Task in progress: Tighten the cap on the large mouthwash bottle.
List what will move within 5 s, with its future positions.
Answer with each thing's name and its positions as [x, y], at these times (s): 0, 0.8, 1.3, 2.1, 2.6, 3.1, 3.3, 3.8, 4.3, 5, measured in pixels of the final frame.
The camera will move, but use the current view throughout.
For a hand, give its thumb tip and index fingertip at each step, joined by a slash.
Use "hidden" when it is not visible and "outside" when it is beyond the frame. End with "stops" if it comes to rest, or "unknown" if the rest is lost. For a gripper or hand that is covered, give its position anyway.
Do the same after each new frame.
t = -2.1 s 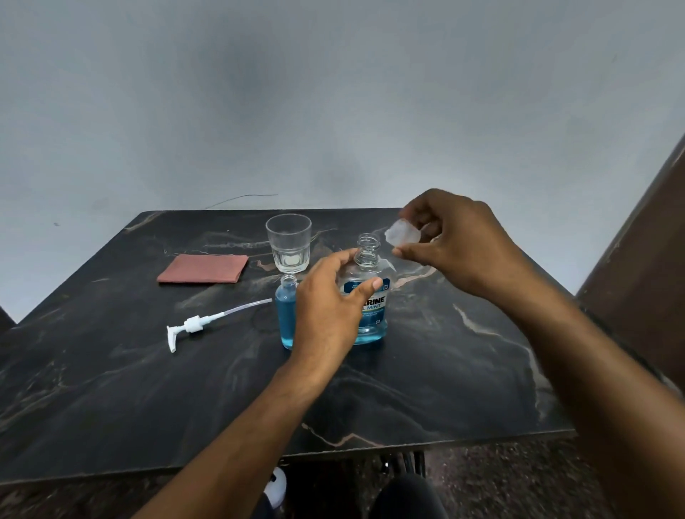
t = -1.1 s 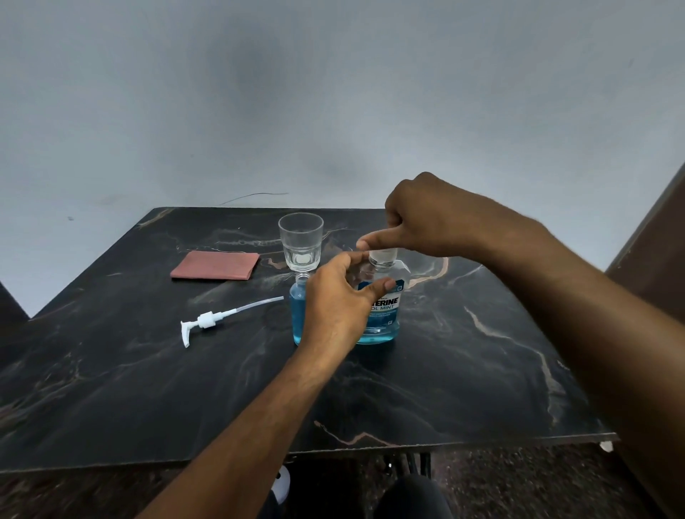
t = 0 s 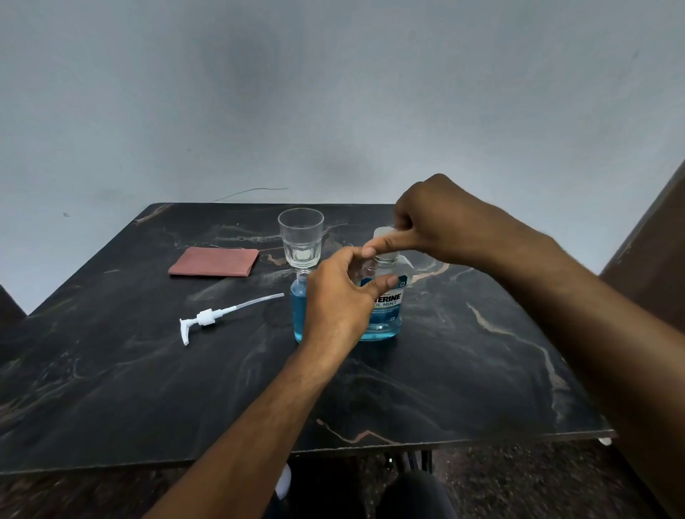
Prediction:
large Listerine mouthwash bottle: [385, 299] [384, 299] [384, 298] [384, 296] [393, 285] [407, 259] [408, 245] [404, 232] stops
translucent mouthwash cap: [385, 238] [386, 240] [386, 239] [389, 239] [405, 225] [422, 206] [418, 196] [410, 188] stops
left hand: [394, 275]/[376, 255] [395, 278]/[379, 254] [393, 277]/[378, 252] [389, 275]/[365, 231] [379, 267]/[368, 230] [393, 251]/[377, 217] [396, 226]/[382, 202] [385, 213]/[385, 195] [382, 211]/[388, 199] [294, 320]/[278, 280]
right hand: [364, 254]/[406, 237] [374, 256]/[374, 231] [374, 252]/[377, 236] [381, 253]/[379, 234] [388, 235]/[401, 220] [413, 208]/[417, 201] [415, 199]/[415, 191] [408, 190]/[410, 175] [409, 202]/[414, 170] [291, 309]/[298, 278]

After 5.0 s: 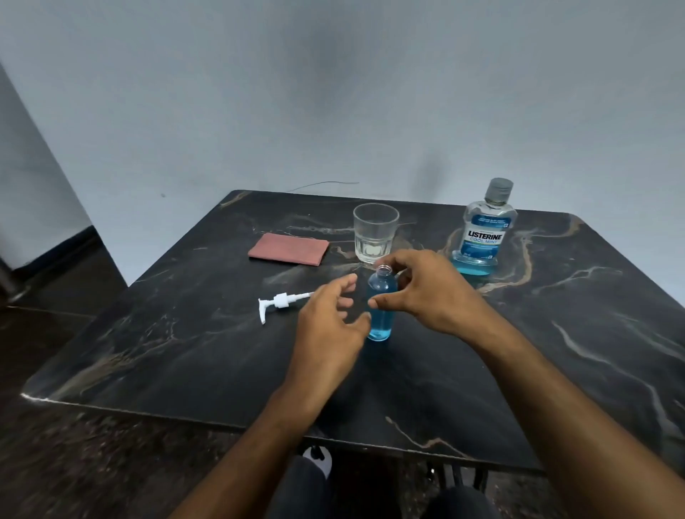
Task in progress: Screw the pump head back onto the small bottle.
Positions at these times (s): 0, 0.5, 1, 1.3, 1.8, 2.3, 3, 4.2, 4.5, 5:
small clear bottle of blue liquid: [381, 305] [341, 296] [280, 291] [271, 293] [294, 287] [340, 286] [344, 286] [358, 280] stops
white pump head with tube: [283, 301] [283, 301] [296, 272] [304, 253] [319, 221] [381, 146] [380, 156] [365, 234] [369, 235] [365, 231]
left hand: [367, 315]/[354, 272] [362, 299]/[351, 279] [300, 289]/[283, 271] [291, 292]/[276, 272] [314, 290]/[302, 271] [356, 289]/[344, 273] [361, 287]/[347, 267] [374, 280]/[361, 260] [380, 279]/[367, 263] [379, 273]/[365, 260]
right hand: [368, 304]/[375, 273] [328, 297]/[339, 261] [295, 288]/[300, 285] [284, 288]/[287, 289] [306, 229]/[314, 224] [374, 144]/[378, 153] [373, 153]/[377, 161] [355, 247]/[361, 235] [363, 240]/[366, 236] [355, 244]/[365, 229]

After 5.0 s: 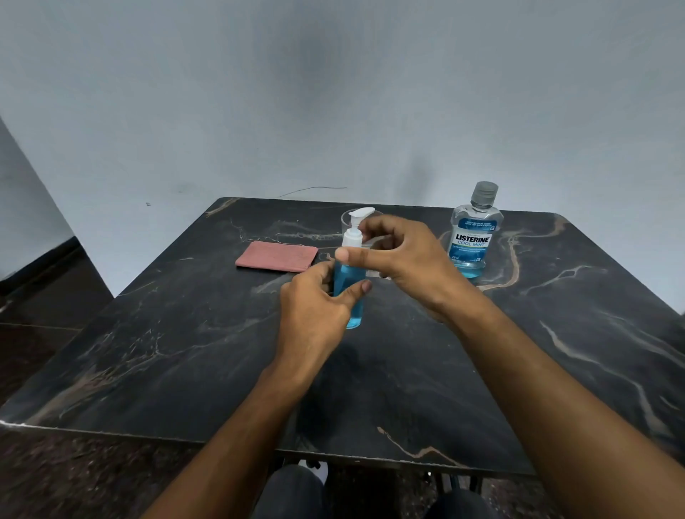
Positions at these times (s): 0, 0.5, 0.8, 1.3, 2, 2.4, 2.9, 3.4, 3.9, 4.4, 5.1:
small clear bottle of blue liquid: [349, 286] [353, 287] [356, 289] [358, 288] [358, 286] [358, 285] [360, 289] stops
white pump head with tube: [352, 239] [357, 240] [361, 242] [363, 243] [361, 238] [361, 236] [363, 241] [364, 237] [361, 241] stops
left hand: [368, 281]/[353, 268] [371, 284]/[355, 265] [376, 286]/[360, 268] [378, 287]/[357, 266] [380, 284]/[363, 260] [378, 279]/[359, 259] [379, 285]/[364, 267] stops
right hand: [341, 254]/[352, 237] [351, 251]/[351, 238] [339, 250]/[364, 242] [343, 254]/[359, 239] [346, 251]/[362, 242] [350, 250]/[355, 236] [353, 252]/[359, 242] [360, 250]/[361, 234] [354, 255]/[360, 242] [372, 252]/[358, 235] [361, 247]/[353, 237]

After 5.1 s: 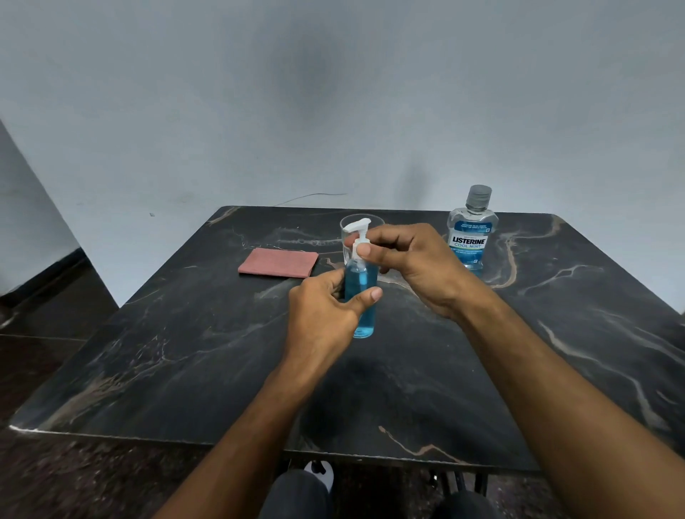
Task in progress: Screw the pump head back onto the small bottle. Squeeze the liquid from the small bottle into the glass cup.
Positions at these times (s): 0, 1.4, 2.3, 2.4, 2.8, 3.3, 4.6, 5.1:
small clear bottle of blue liquid: [361, 294] [368, 287] [406, 284] [412, 285] [419, 287] [429, 289] [422, 306] [422, 306]
white pump head with tube: [361, 247] [363, 241] [408, 241] [414, 243] [419, 243] [425, 242] [407, 268] [407, 269]
clear glass cup: [360, 237] [360, 237] [360, 237] [360, 237] [367, 237] [362, 253] [360, 295] [359, 295]
left hand: [376, 289]/[363, 270] [371, 276]/[374, 263] [381, 256]/[328, 221] [388, 255]/[334, 221] [387, 247]/[346, 226] [381, 274]/[345, 235] [384, 318]/[351, 267] [381, 318]/[349, 268]
right hand: [359, 250]/[351, 242] [370, 314]/[364, 239] [391, 291]/[418, 211] [395, 291]/[422, 213] unknown

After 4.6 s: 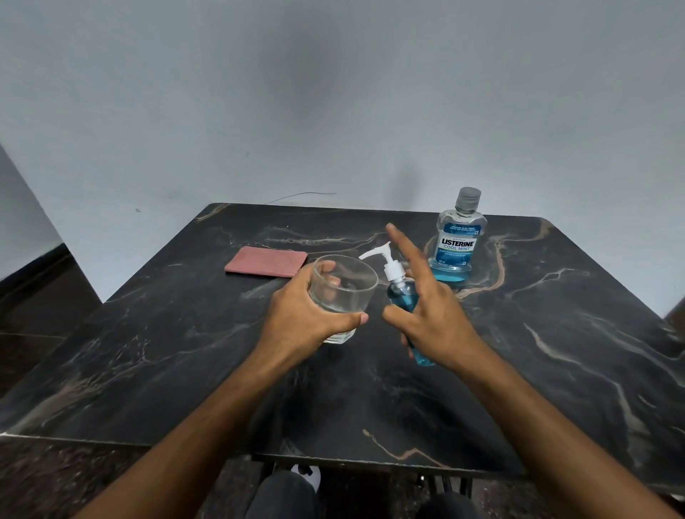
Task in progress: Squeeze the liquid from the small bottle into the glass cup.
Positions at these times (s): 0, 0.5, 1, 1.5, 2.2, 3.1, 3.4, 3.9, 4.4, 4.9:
small clear bottle of blue liquid: [409, 308] [409, 309] [407, 305] [406, 305] [407, 306] [407, 301] [407, 293] [405, 288] [398, 283] [384, 248]
white pump head with tube: [394, 270] [394, 271] [392, 267] [392, 268] [393, 268] [395, 255] [405, 245] [406, 245] [404, 240] [389, 215]
clear glass cup: [342, 297] [342, 298] [343, 296] [342, 296] [342, 295] [337, 288] [331, 274] [337, 253] stops
left hand: [370, 320]/[338, 268] [368, 320]/[336, 268] [367, 316]/[336, 267] [366, 317]/[336, 266] [366, 316]/[337, 268] [366, 302]/[329, 261] [358, 287]/[323, 251] [361, 264]/[328, 234] [360, 267]/[322, 231] [301, 287]/[297, 260]
right hand: [385, 309]/[387, 227] [385, 307]/[383, 251] [382, 309]/[379, 231] [384, 306]/[380, 240] [385, 310]/[380, 237] [381, 294]/[402, 217] [380, 269]/[406, 218] [385, 270]/[393, 238] [383, 265]/[394, 225] [371, 236]/[385, 208]

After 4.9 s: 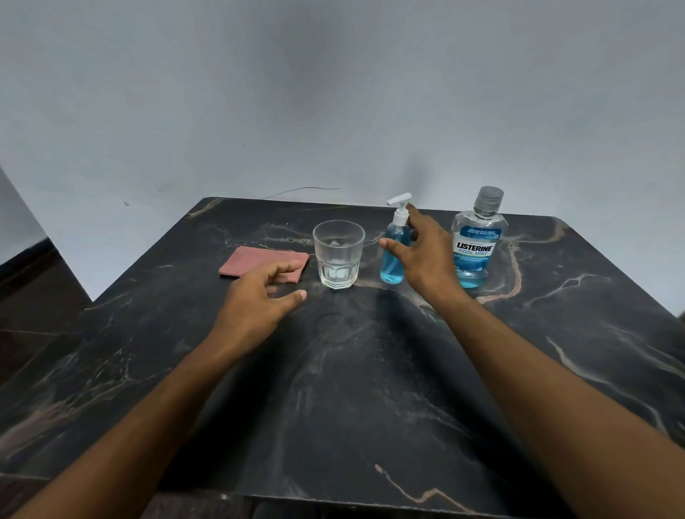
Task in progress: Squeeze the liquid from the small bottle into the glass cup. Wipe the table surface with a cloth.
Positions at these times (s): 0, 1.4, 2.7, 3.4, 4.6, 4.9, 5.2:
folded pink cloth: [263, 262] [257, 265] [357, 318] [354, 324] [448, 367] [438, 375] [380, 399]
left hand: [303, 295]/[299, 265] [248, 315]/[244, 289] [304, 333]/[306, 304] [311, 313]/[304, 279] [367, 344]/[349, 286] [357, 347]/[344, 307] [370, 349]/[354, 305]
right hand: [381, 239]/[396, 208] [272, 294]/[270, 275] [350, 339]/[339, 309] [345, 337]/[334, 316] [459, 384]/[432, 346] [426, 387]/[411, 354] [364, 423]/[337, 375]

